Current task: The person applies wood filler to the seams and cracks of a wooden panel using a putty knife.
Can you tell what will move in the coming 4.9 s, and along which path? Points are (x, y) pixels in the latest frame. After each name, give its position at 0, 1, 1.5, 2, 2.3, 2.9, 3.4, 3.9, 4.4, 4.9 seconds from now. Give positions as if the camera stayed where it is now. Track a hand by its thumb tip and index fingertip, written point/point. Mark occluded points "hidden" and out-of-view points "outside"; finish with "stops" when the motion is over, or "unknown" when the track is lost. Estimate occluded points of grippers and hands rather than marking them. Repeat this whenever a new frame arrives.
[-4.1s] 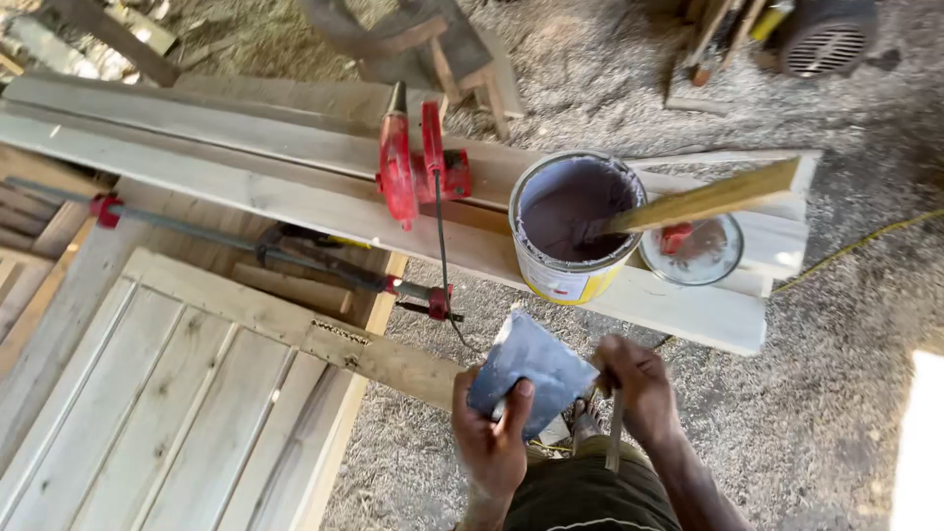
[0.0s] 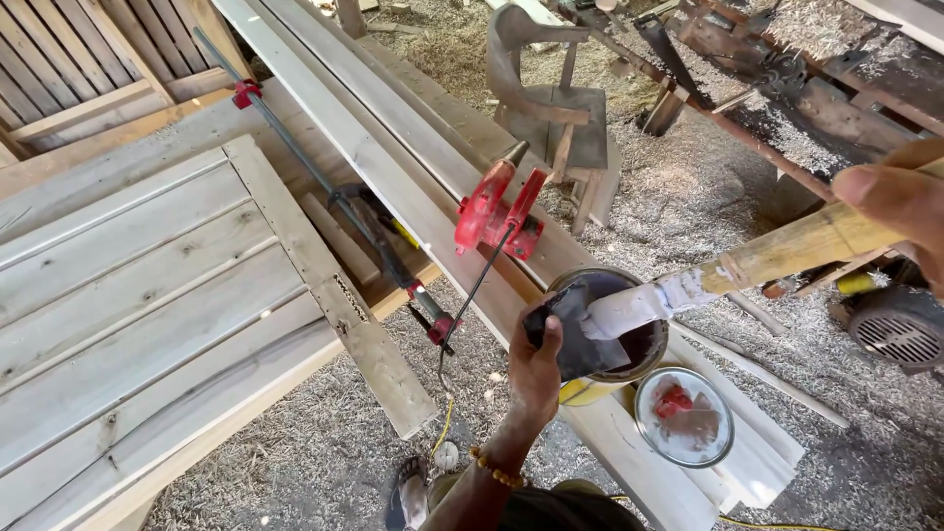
wide metal scraper plate: (575, 336) (588, 350) (696, 346) (665, 365) (601, 399) (564, 475) (570, 472) (617, 444) (580, 435) (315, 448)
dark metal putty scraper: hidden (797, 403) (782, 490) outside outside (684, 435) (668, 423) (723, 460) (689, 444) (397, 456)
wooden stirring stick: (774, 254) (792, 248) (712, 311) stops
left hand: (552, 319)/(552, 301) (552, 330)/(558, 309) (682, 422)/(729, 417) (614, 329)/(648, 309) (559, 363)/(596, 356) (518, 430)/(556, 427) (521, 427)/(561, 427) (558, 408)/(597, 405) (517, 400)/(559, 385) (284, 470)/(331, 414)
right hand: (855, 193)/(863, 216) (703, 273)/(721, 275) (685, 452)/(683, 442) unknown

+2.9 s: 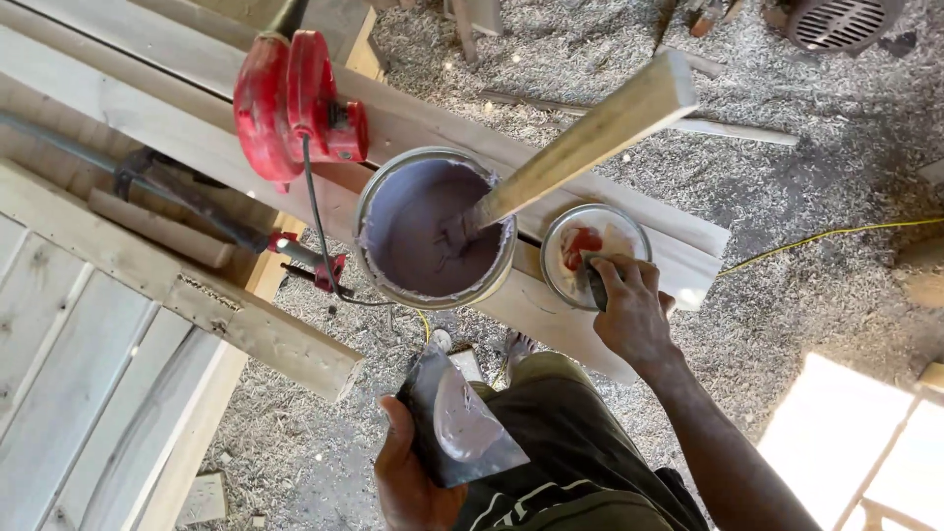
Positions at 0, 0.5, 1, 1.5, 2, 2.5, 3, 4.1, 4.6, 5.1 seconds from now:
wide metal scraper plate: (454, 420) (460, 413) (494, 369) (403, 431) outside outside outside outside outside outside
dark metal putty scraper: (596, 285) (579, 277) (614, 332) (541, 373) outside outside outside outside outside outside
left hand: (386, 402)/(434, 370) (389, 395)/(440, 365) (415, 362)/(466, 330) (312, 428)/(371, 370) outside outside outside outside outside outside
right hand: (610, 316)/(595, 264) (592, 306)/(581, 261) (630, 362)/(608, 313) (578, 394)/(500, 384) outside outside outside outside outside outside

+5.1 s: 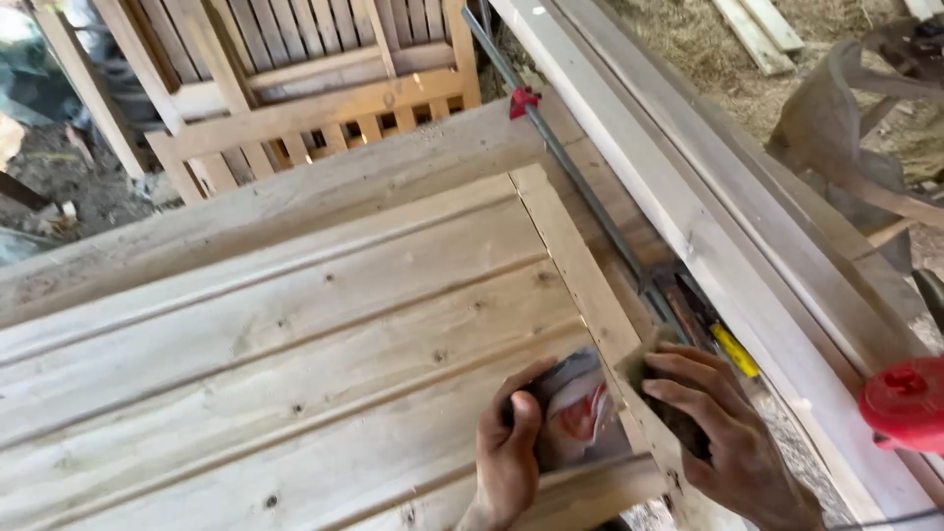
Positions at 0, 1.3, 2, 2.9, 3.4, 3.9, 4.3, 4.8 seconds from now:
wide metal scraper plate: (572, 410) outside outside outside outside outside outside outside
dark metal putty scraper: (664, 391) outside outside outside outside outside outside outside
left hand: (520, 387)/(549, 361) outside outside outside outside outside outside outside
right hand: (656, 430)/(634, 383) outside outside outside outside outside outside outside

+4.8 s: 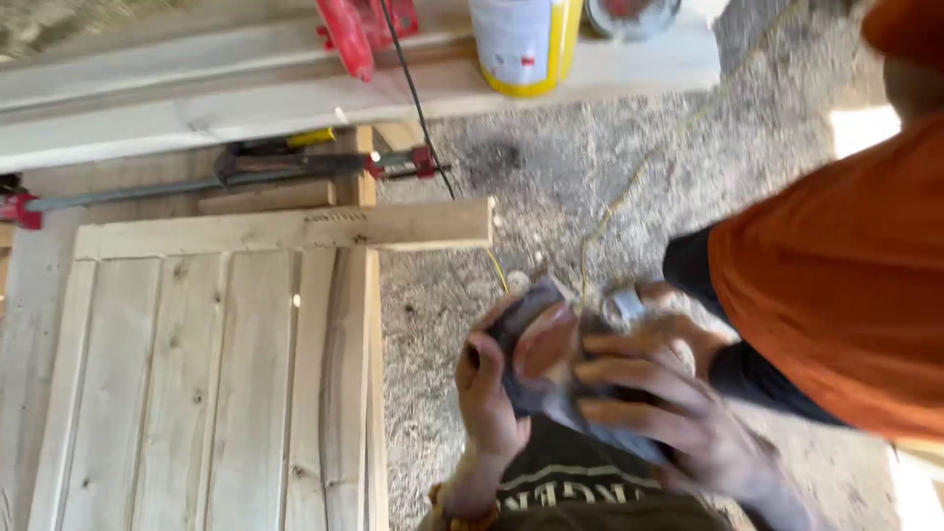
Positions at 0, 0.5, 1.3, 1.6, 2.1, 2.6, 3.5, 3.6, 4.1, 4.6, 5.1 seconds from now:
wide metal scraper plate: (534, 348) (523, 352) (281, 429) (191, 434) (45, 412) (96, 436) (137, 377) (114, 388) (35, 430) (128, 374) (142, 359)
dark metal putty scraper: (612, 391) (584, 364) (326, 399) (218, 438) (138, 352) (143, 329) (144, 316) (121, 296) (147, 349) (122, 299) (136, 312)
left hand: (481, 329)/(517, 297) (502, 372)/(524, 323) (215, 428)/(257, 384) (142, 446)/(177, 395) (21, 446)/(62, 387) (69, 491)/(70, 456) (100, 437)/(106, 393) (84, 436)/(97, 391) (14, 471)/(24, 436) (87, 427)/(97, 387) (107, 417)/(112, 374)
right hand: (628, 451)/(581, 392) (604, 426)/(547, 385) (373, 412)/(296, 415) (272, 443)/(183, 464) (184, 345)/(119, 376) (185, 342)/(135, 353) (177, 306)/(115, 327) (167, 291)/(102, 321) (196, 344)/(154, 372) (182, 295)/(107, 327) (172, 308)/(121, 322)

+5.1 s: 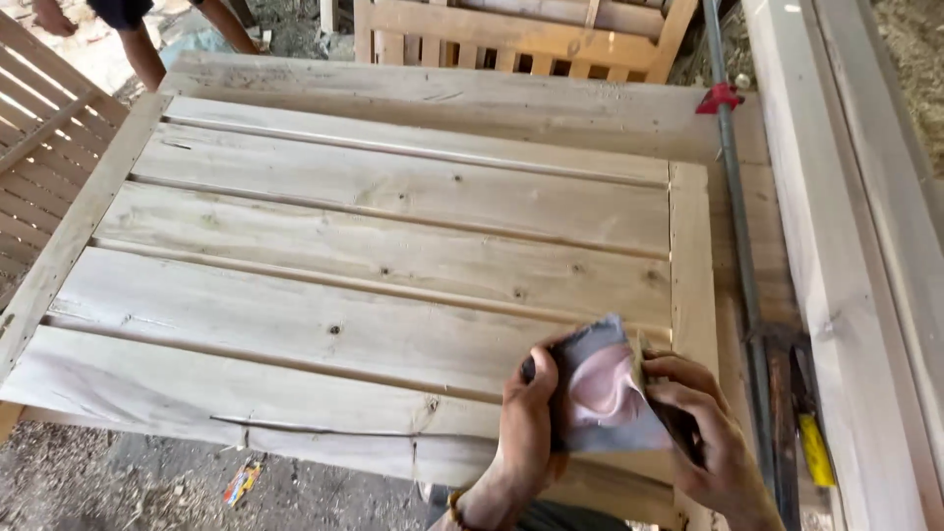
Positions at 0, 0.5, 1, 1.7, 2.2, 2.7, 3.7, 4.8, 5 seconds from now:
wide metal scraper plate: (602, 388) (606, 367) (614, 407) (614, 406) (615, 374) (602, 401) (631, 370) (623, 381) (616, 382)
dark metal putty scraper: (664, 401) (638, 412) (694, 408) (687, 425) (640, 423) (681, 383) (678, 396) (711, 393) (694, 427)
left hand: (542, 345)/(583, 336) (589, 367)/(604, 334) (555, 351)/(600, 344) (558, 354)/(598, 347) (595, 373)/(609, 342) (544, 345)/(589, 341) (612, 388)/(626, 350) (581, 350)/(607, 333) (564, 339)/(599, 324)
right hand: (660, 428)/(659, 401) (618, 466)/(594, 429) (696, 440)/(686, 400) (676, 455)/(669, 417) (615, 473)/(598, 433) (667, 420)/(670, 386) (659, 440)/(649, 399) (693, 467)/(664, 413) (661, 452)/(664, 422)

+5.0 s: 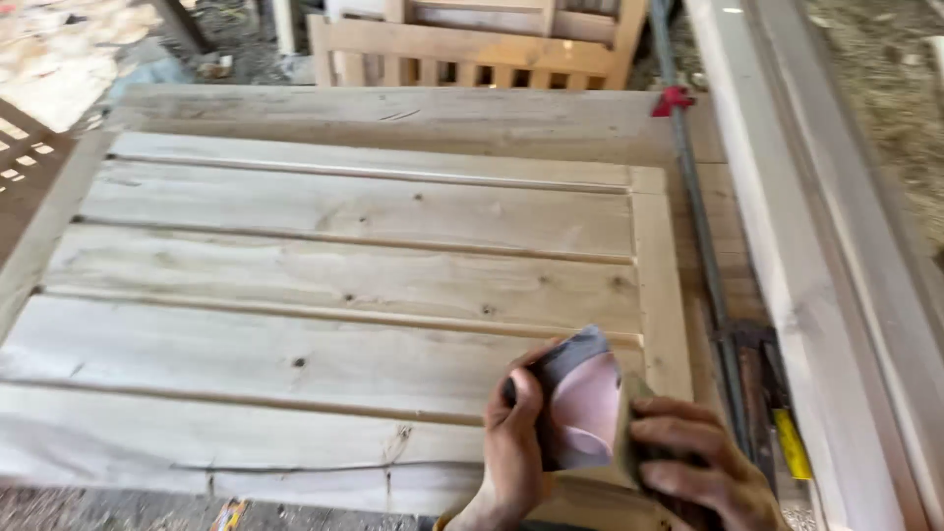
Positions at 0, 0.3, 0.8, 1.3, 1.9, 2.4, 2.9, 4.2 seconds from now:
wide metal scraper plate: (575, 401) (580, 399) (544, 365) (587, 359) (596, 258) (552, 193) (534, 192) (533, 188)
dark metal putty scraper: (653, 442) (672, 393) (625, 417) (673, 356) (660, 277) (636, 215) (627, 169) (616, 158)
left hand: (519, 362)/(554, 342) (539, 380)/(568, 356) (497, 367)/(525, 331) (541, 313)/(577, 309) (557, 222)/(589, 224) (529, 169)/(555, 175) (503, 177)/(527, 182) (501, 175)/(528, 179)
right hand: (626, 469)/(622, 443) (648, 428)/(642, 386) (624, 480)/(591, 435) (666, 407)/(648, 359) (655, 300)/(650, 258) (646, 240)/(616, 211) (641, 181)/(625, 164) (621, 175)/(610, 155)

